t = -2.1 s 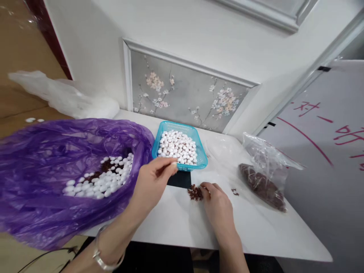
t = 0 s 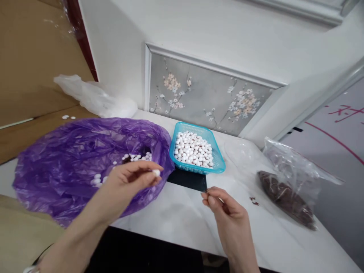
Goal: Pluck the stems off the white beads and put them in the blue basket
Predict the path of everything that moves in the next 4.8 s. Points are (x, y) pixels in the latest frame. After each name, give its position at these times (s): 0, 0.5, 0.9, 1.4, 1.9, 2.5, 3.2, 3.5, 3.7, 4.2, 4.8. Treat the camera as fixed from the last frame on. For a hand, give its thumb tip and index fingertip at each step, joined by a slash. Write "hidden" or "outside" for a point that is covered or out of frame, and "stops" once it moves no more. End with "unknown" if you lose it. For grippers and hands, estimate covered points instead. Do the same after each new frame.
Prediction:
white bead: (156, 173) (183, 198) (182, 199) (183, 201) (182, 201) (190, 193) hidden hidden hidden hidden hidden
white bead: hidden hidden hidden hidden hidden hidden hidden hidden hidden (157, 168) (186, 198)
left hand: (157, 175)/(158, 169) (184, 195)/(187, 195) (183, 196)/(184, 198) (184, 200)/(182, 199) (184, 200)/(184, 203) (193, 194)/(194, 194) (129, 149)/(137, 147) (119, 158)/(131, 158) (125, 159)/(132, 161) (159, 172)/(158, 167) (187, 196)/(187, 198)
right hand: (210, 197)/(208, 194) (187, 202)/(185, 204) (186, 202)/(184, 206) (185, 203)/(184, 208) (185, 203)/(189, 202) (225, 203)/(220, 201) (229, 206)/(227, 207) (227, 206)/(226, 206) (227, 206)/(226, 201) (219, 204)/(216, 202) (195, 203)/(192, 210)

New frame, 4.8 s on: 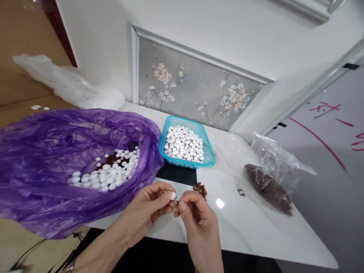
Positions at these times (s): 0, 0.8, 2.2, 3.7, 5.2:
left hand: (174, 193)/(174, 195) (174, 198)/(173, 198) (175, 198)/(176, 198) (86, 180)/(93, 176) (164, 194)/(165, 201)
right hand: (182, 200)/(179, 207) (178, 201)/(175, 209) (208, 199)/(207, 201) (213, 205)/(213, 204) (170, 204)/(169, 209)

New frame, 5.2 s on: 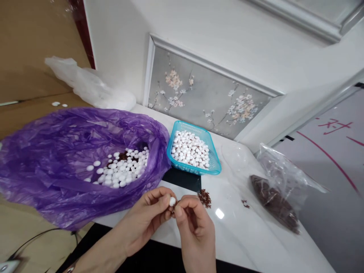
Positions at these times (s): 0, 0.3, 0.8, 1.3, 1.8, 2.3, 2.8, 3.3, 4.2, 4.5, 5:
white bead: hidden hidden hidden hidden hidden hidden hidden (125, 154) (143, 179) (158, 191) (165, 195)
left hand: (173, 196)/(173, 204) (173, 201)/(172, 203) (176, 202)/(175, 204) (177, 203)/(178, 196) (180, 196)/(182, 191) (180, 154)/(181, 134) (91, 168)/(109, 167) (129, 157)/(131, 149) (143, 180)/(146, 171) (159, 185)/(164, 192) (164, 187)/(170, 195)
right hand: (179, 207)/(177, 212) (178, 207)/(177, 212) (177, 204)/(181, 207) (221, 202)/(219, 200) (215, 205)/(210, 204) (214, 206)/(211, 207) (218, 209)/(215, 209) (218, 209)/(215, 209) (207, 210)/(209, 208) (184, 207)/(183, 208) (176, 201)/(174, 207)

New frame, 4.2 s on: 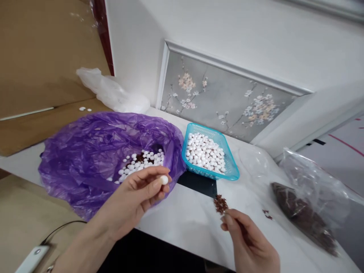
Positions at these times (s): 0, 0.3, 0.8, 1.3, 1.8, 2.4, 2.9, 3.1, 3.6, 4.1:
white bead: (164, 180) (179, 193) (185, 197) (186, 199) (187, 202) (187, 194) (186, 189) (190, 186) hidden hidden
left hand: (164, 181)/(166, 172) (180, 187)/(185, 194) (183, 189)/(190, 197) (185, 190)/(190, 203) (187, 194)/(190, 208) (186, 189)/(190, 193) (189, 189)/(193, 186) (193, 186)/(196, 183) (213, 160)/(208, 141) (139, 153)/(146, 150)
right hand: (228, 215)/(228, 213) (205, 211)/(204, 212) (197, 204)/(195, 210) (193, 204)/(192, 210) (192, 203)/(192, 212) (202, 201)/(200, 198) (197, 212)/(193, 218) (209, 212)/(204, 209) (222, 193)/(217, 195) (227, 195)/(223, 193)

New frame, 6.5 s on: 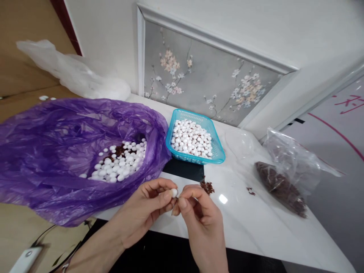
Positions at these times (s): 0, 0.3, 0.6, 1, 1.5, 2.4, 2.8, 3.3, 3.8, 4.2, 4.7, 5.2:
white bead: (174, 193) (174, 193) (173, 195) (174, 194) (173, 185) (184, 192) hidden hidden hidden hidden hidden hidden
white bead: hidden hidden hidden hidden hidden hidden hidden hidden (112, 152) (180, 180) (175, 182) (176, 184)
left hand: (176, 192)/(177, 193) (176, 194)/(177, 192) (174, 196)/(173, 193) (176, 195)/(178, 194) (178, 188)/(177, 182) (187, 196)/(189, 191) (200, 150)/(205, 127) (96, 160)/(108, 158) (114, 155)/(118, 148) (178, 182)/(179, 173) (175, 183)/(175, 176) (176, 183)/(180, 180)
right hand: (182, 198)/(181, 204) (182, 197)/(180, 206) (180, 195)/(179, 203) (180, 194)/(185, 196) (221, 192)/(220, 191) (215, 189)/(209, 187) (214, 193)/(209, 190) (213, 193)/(208, 190) (215, 191)/(210, 191) (218, 191)/(211, 189) (210, 195)/(210, 187) (183, 195)/(183, 196)

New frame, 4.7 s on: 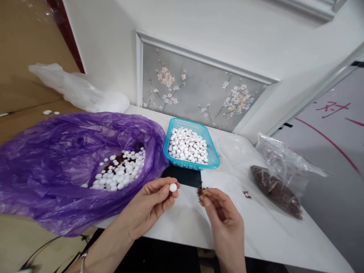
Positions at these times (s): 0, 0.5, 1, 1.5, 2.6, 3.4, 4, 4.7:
white bead: (173, 187) (174, 189) (176, 190) (177, 191) (179, 194) (179, 193) (175, 194) (176, 187)
left hand: (172, 188)/(173, 182) (174, 188)/(178, 185) (177, 190)/(179, 184) (177, 190)/(179, 189) (180, 196)/(181, 193) (182, 201)/(183, 191) (177, 198)/(179, 191) (179, 187)/(179, 183)
right hand: (206, 199)/(206, 192) (180, 200)/(180, 200) (178, 200)/(178, 201) (178, 198)/(178, 201) (180, 195)/(184, 197) (191, 197)/(186, 200) (195, 200)/(189, 202) (221, 199)/(214, 196)

